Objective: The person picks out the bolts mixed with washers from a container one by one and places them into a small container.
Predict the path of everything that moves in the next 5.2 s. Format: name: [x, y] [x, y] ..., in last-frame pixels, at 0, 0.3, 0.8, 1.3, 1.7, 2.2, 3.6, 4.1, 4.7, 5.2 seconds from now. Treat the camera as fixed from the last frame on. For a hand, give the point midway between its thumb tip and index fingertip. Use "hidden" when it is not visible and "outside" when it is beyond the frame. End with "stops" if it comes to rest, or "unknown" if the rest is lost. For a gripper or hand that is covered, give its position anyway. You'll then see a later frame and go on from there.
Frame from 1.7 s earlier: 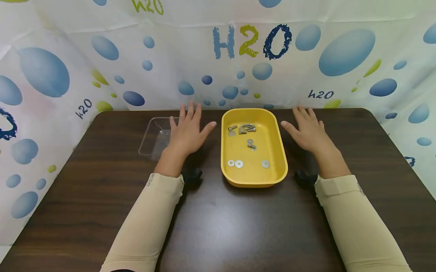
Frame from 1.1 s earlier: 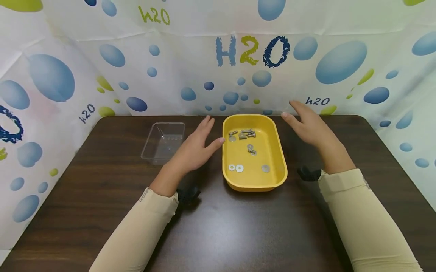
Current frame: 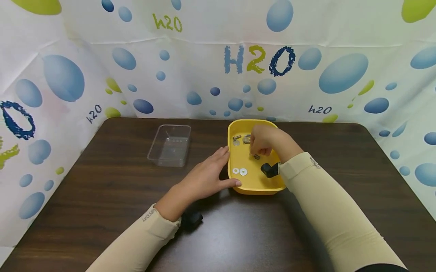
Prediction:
silver metal bolt: [257, 157] [257, 156] [255, 155] [241, 134] [227, 120] [197, 119] [167, 155] [168, 156] [169, 156] hidden
right hand: [247, 155] [247, 157] [244, 154] [236, 139] [220, 123] [190, 122] [162, 156] stops

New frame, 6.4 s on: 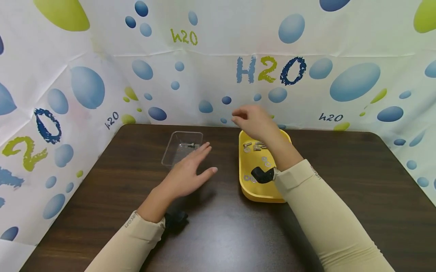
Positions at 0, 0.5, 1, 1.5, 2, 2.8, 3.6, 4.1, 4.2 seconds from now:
silver metal bolt: [247, 144] [247, 144] [247, 144] [246, 145] [246, 144] [244, 146] [245, 136] [243, 130] [243, 128]
left hand: [208, 157] [238, 171] [240, 172] unknown
right hand: [226, 117] [239, 135] [240, 145] [240, 147] [239, 148] [240, 147] [240, 139] [240, 135] [239, 133]

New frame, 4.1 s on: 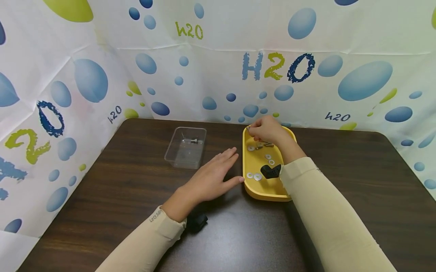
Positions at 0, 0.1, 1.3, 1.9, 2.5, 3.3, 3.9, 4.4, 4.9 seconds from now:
silver metal bolt: [248, 128] [247, 126] [206, 119] [184, 142] [181, 155] [182, 157] [182, 159] [189, 151] [195, 143]
left hand: [236, 166] [231, 163] [174, 146] [168, 146] [169, 147] [170, 149] stops
right hand: [244, 133] [243, 131] [201, 123] [180, 146] [178, 156] stops

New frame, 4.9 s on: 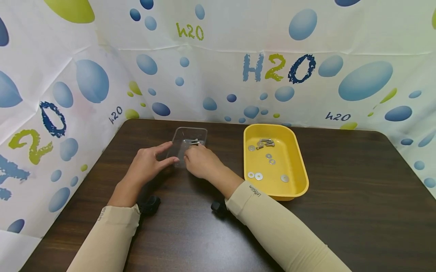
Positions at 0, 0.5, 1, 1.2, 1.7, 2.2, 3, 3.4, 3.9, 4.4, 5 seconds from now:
silver metal bolt: [260, 147] [260, 147] [260, 147] [260, 147] [260, 147] [260, 147] [257, 149] [256, 144] [254, 138] [252, 127] [232, 119]
left hand: [170, 151] [170, 150] [181, 150] [195, 155] [232, 168] [245, 176] unknown
right hand: [180, 157] [177, 148] [211, 123] [228, 122] [253, 141] [253, 149] [254, 151] [251, 144] [248, 140] [245, 129] [225, 123]

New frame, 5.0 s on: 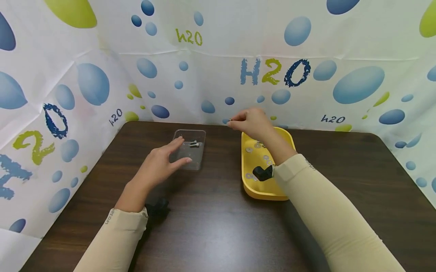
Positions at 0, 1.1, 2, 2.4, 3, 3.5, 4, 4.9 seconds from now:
silver metal bolt: [230, 121] [184, 158] [181, 159] [182, 160] hidden hidden [198, 159] [198, 159]
left hand: [182, 149] [169, 151] [170, 151] unknown
right hand: [223, 124] [178, 161] [176, 162] [177, 162] [177, 162] [177, 162] [182, 148] [249, 124]

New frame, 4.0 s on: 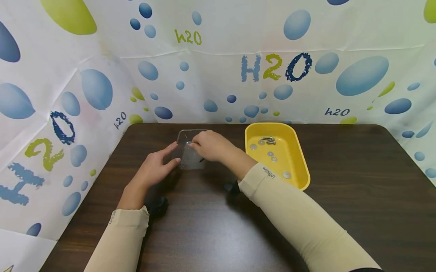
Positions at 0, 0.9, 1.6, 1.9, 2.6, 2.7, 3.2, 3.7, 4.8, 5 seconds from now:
silver metal bolt: [266, 138] [266, 138] [266, 138] [266, 138] [264, 139] [264, 139] [262, 142] [260, 141] [259, 139] [257, 134]
left hand: [173, 150] [208, 144] [238, 158] [246, 163] [247, 168] unknown
right hand: [186, 148] [251, 122] [262, 134] [263, 139] [261, 142] [260, 143] [258, 144] [259, 141] [255, 141] [253, 137]

